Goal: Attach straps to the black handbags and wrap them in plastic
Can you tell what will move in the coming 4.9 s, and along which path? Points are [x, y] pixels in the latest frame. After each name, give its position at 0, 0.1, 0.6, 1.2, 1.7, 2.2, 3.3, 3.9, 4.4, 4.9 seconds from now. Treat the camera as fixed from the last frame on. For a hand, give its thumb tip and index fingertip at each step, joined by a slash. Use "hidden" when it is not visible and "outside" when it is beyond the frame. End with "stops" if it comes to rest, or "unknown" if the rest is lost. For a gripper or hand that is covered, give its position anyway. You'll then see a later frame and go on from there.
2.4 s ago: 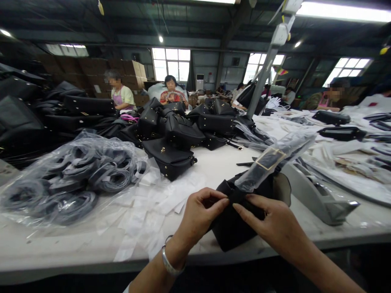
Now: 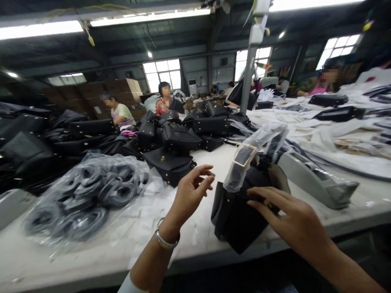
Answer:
black handbag with plastic-wrapped handle: [247, 208] [250, 205] [250, 205] [250, 205] [250, 205] [250, 205] [239, 202] [238, 202] [239, 202] [244, 203]
small clear plastic sleeve: hidden hidden [201, 235] [199, 239] [202, 259] [201, 262] [194, 271] [196, 271] [195, 270] [202, 254]
left hand: [214, 179]/[213, 171] [201, 191]/[201, 192] [197, 230]/[196, 229] [190, 236]/[192, 240] [195, 241]/[195, 235] [205, 250]/[198, 240] [193, 275]/[187, 242] [194, 276]/[188, 241] [193, 273]/[187, 241] [206, 237]/[201, 222]
right hand: [256, 206]/[251, 197] [271, 227]/[267, 211] [219, 260]/[211, 256] [208, 250]/[201, 243] [202, 271]/[194, 273] [222, 250]/[222, 233] [211, 241]/[214, 257] [209, 241]/[213, 256] [210, 242]/[214, 255] [218, 238]/[219, 251]

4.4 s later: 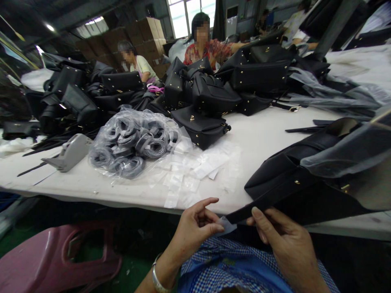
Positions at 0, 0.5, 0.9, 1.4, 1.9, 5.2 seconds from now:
black handbag with plastic-wrapped handle: [315, 181] [318, 183] [334, 178] [324, 177] [324, 176] hidden
small clear plastic sleeve: [227, 226] [238, 218] [263, 197] [262, 197] [263, 194] hidden
left hand: [225, 229]/[218, 200] [246, 206]/[238, 188] [284, 174]/[271, 162] [263, 190]/[261, 194] [261, 190]/[266, 187] unknown
right hand: [250, 211]/[251, 222] [262, 210]/[257, 220] [277, 195]/[272, 217] [272, 189]/[268, 207] [275, 179]/[267, 194] outside

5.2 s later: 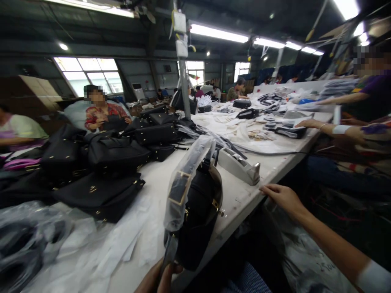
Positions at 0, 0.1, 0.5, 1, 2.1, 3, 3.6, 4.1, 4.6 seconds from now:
black handbag with plastic-wrapped handle: hidden hidden [189, 208] [185, 209] [179, 213] [183, 219] [176, 227] [188, 208] [174, 210]
small clear plastic sleeve: hidden hidden [165, 263] [165, 267] [167, 278] [168, 272] [169, 287] [257, 221] hidden
piece of clear tape: [259, 189] [249, 208] [171, 262] hidden hidden hidden hidden hidden hidden
right hand: [259, 187]/[261, 195] [249, 206]/[250, 215] [167, 265]/[172, 280] [171, 261]/[179, 281] outside/[157, 276] unknown

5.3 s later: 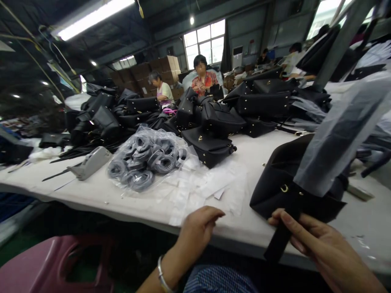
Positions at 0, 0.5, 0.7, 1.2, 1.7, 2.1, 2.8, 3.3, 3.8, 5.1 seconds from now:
black handbag with plastic-wrapped handle: [296, 183] [299, 185] [303, 186] [306, 189] [313, 188] [319, 187] [320, 189] [321, 190] [311, 189] [307, 184]
small clear plastic sleeve: hidden [202, 214] [212, 205] [260, 228] [250, 239] [241, 247] [244, 243] [240, 234] [251, 242] [292, 219]
left hand: [217, 218]/[228, 216] [201, 205]/[201, 206] [220, 194]/[218, 195] [266, 228]/[259, 219] [255, 227]/[245, 223] [245, 233]/[239, 229] [247, 239]/[237, 227] [249, 236]/[237, 220] [260, 222]/[252, 215] [290, 207]/[290, 210]
right hand: [279, 214]/[274, 216] [278, 214]/[271, 218] [280, 213]/[268, 218] [270, 218]/[267, 217] [290, 214]/[276, 216] [302, 212]/[291, 209] [302, 209]/[292, 205] [300, 209]/[290, 205] [285, 209]/[271, 205] [302, 200]/[301, 223]

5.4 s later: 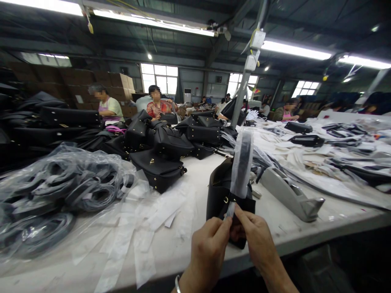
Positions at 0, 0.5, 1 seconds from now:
small clear plastic sleeve: [229, 216] [223, 236] [225, 219]
left hand: [226, 228]/[234, 218] [211, 221]/[216, 228] [228, 222]/[224, 225]
right hand: [232, 206]/[231, 225] [229, 211]/[225, 226] [257, 209]/[249, 219]

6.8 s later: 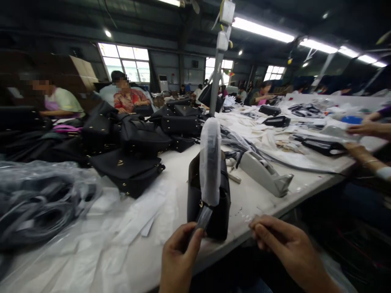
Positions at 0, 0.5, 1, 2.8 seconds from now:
black handbag with plastic-wrapped handle: [209, 197] [204, 192] [204, 195] [235, 177]
small clear plastic sleeve: [202, 221] [201, 229] [205, 234] hidden
piece of clear tape: [250, 221] [206, 219] hidden hidden
left hand: [203, 228]/[202, 231] [201, 233]/[203, 236] [203, 238]/[208, 256] unknown
right hand: [253, 226]/[249, 227] [204, 222]/[209, 237] [203, 229]/[201, 230] [244, 156]/[251, 170]

